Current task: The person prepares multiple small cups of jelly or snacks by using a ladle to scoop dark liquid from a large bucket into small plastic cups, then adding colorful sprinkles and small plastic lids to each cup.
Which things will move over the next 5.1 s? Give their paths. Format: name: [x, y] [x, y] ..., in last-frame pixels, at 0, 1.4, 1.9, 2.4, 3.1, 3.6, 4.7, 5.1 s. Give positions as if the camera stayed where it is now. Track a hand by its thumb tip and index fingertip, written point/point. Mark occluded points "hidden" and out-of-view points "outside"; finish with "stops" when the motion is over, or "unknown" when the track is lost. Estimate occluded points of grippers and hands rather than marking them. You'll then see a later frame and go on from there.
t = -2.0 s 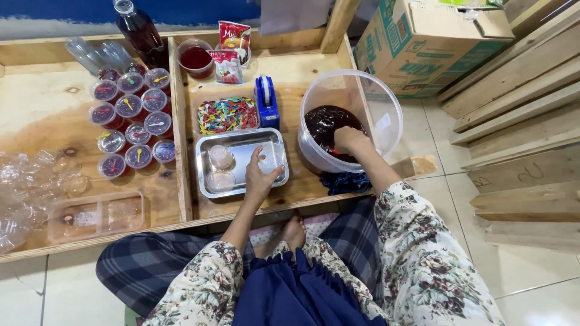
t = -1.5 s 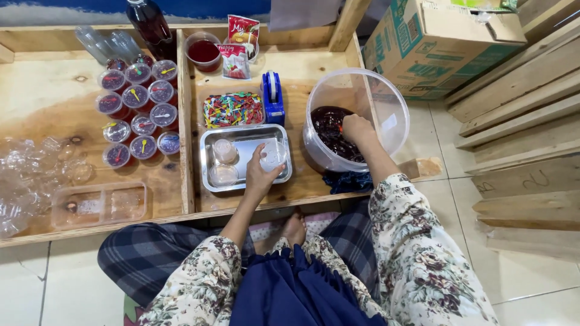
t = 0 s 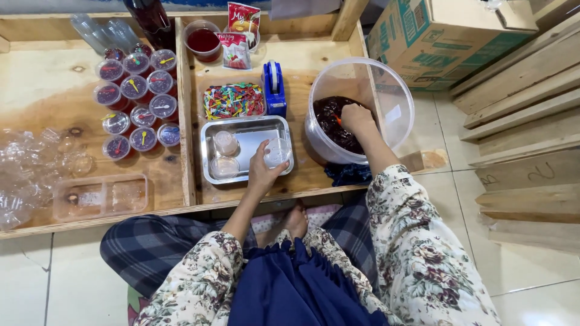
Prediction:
orange plastic ladle: [339, 120] [328, 120] [344, 126] [338, 114] [335, 129] [336, 113] [349, 127] [335, 127]
small clear plastic cup: [276, 154] [284, 156] [284, 156] [285, 157] stops
left hand: [289, 165]/[268, 141] [295, 169]/[275, 145] [295, 169]/[275, 145] [295, 170]/[275, 146] [296, 171]/[276, 146] stops
right hand: [349, 119]/[349, 119] [340, 118]/[341, 118] [356, 126]/[357, 126] [350, 121]/[346, 115] [345, 134]/[345, 133] [347, 113]/[346, 113] [364, 123]/[362, 124] [345, 120]/[347, 121]

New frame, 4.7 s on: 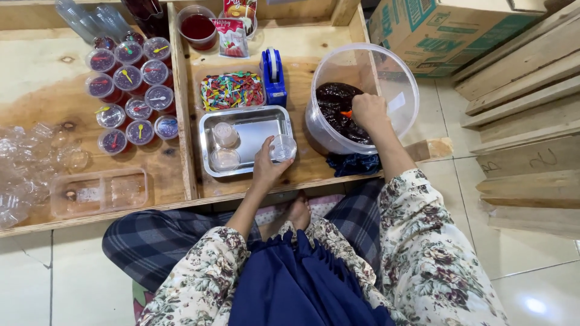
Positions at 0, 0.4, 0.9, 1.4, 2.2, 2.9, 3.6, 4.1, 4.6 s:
orange plastic ladle: [347, 114] [333, 114] [343, 108] [358, 97] [373, 110] [312, 133] [347, 113] [358, 117] [372, 109]
small clear plastic cup: [283, 149] [284, 150] [284, 151] [284, 152] [302, 123] [291, 126] [290, 130] [292, 133] [297, 126]
left hand: [294, 162]/[273, 137] [295, 164]/[274, 139] [296, 165]/[276, 140] [296, 165]/[276, 140] [312, 140]/[291, 111] [302, 138]/[279, 112] [301, 142]/[279, 118] [303, 147]/[282, 120] [309, 141]/[288, 112]
right hand: [362, 109]/[360, 111] [343, 107]/[345, 108] [355, 110]/[353, 108] [376, 90]/[374, 95] [436, 109]/[422, 110] [354, 160]/[349, 152] [362, 111]/[361, 112] [395, 109]/[383, 112] [438, 107]/[423, 110]

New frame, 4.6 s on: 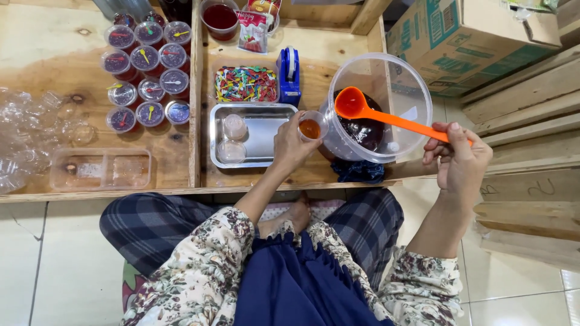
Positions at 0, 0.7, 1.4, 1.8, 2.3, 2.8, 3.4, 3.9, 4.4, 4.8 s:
orange plastic ladle: [390, 119] [334, 127] [364, 124] [362, 129] [385, 122] [314, 138] [285, 157] [296, 139] [287, 133] [271, 134]
small clear plastic cup: [311, 127] [304, 123] [301, 126] [296, 132] [301, 135] [277, 137] [270, 145] [270, 142] [270, 139] [262, 144]
left hand: [321, 143]/[303, 112] [314, 137]/[294, 110] [311, 139]/[293, 112] [306, 145]/[287, 119] [310, 150]/[291, 121] [290, 147]/[269, 126] [281, 151]/[259, 135] [276, 151]/[260, 133] [270, 152]/[260, 129] [231, 153]/[230, 151]
right hand: [456, 123]/[440, 125] [379, 153]/[374, 145] [390, 123]/[385, 125] [397, 123]/[387, 126] [450, 129]/[436, 129] [359, 147]/[353, 141] [319, 188]/[317, 176] [318, 165]/[317, 156] [305, 162]/[305, 152] [275, 161]/[273, 152]

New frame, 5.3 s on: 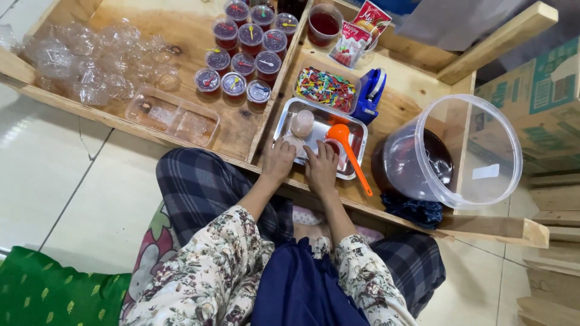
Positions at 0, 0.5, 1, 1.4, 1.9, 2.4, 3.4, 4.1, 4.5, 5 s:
small clear plastic lid: [292, 145] [303, 143] [315, 140] [334, 149] [333, 148] [331, 148] [327, 152] stops
left hand: [295, 153]/[291, 150] [285, 132]/[289, 123] [316, 150]/[318, 131] [324, 158]/[324, 141] [324, 160]/[322, 146] [322, 161]/[322, 147] [323, 163]/[319, 145] [318, 162]/[317, 144] [323, 162]/[317, 144] [315, 160]/[317, 141]
right hand: [306, 160]/[304, 146] [311, 155]/[310, 147] [333, 144]/[333, 140] [342, 160]/[337, 148] [331, 159]/[337, 138] [331, 160]/[335, 138] [332, 164]/[326, 142] [324, 163]/[338, 145] [328, 166]/[324, 141] [321, 161]/[336, 145]

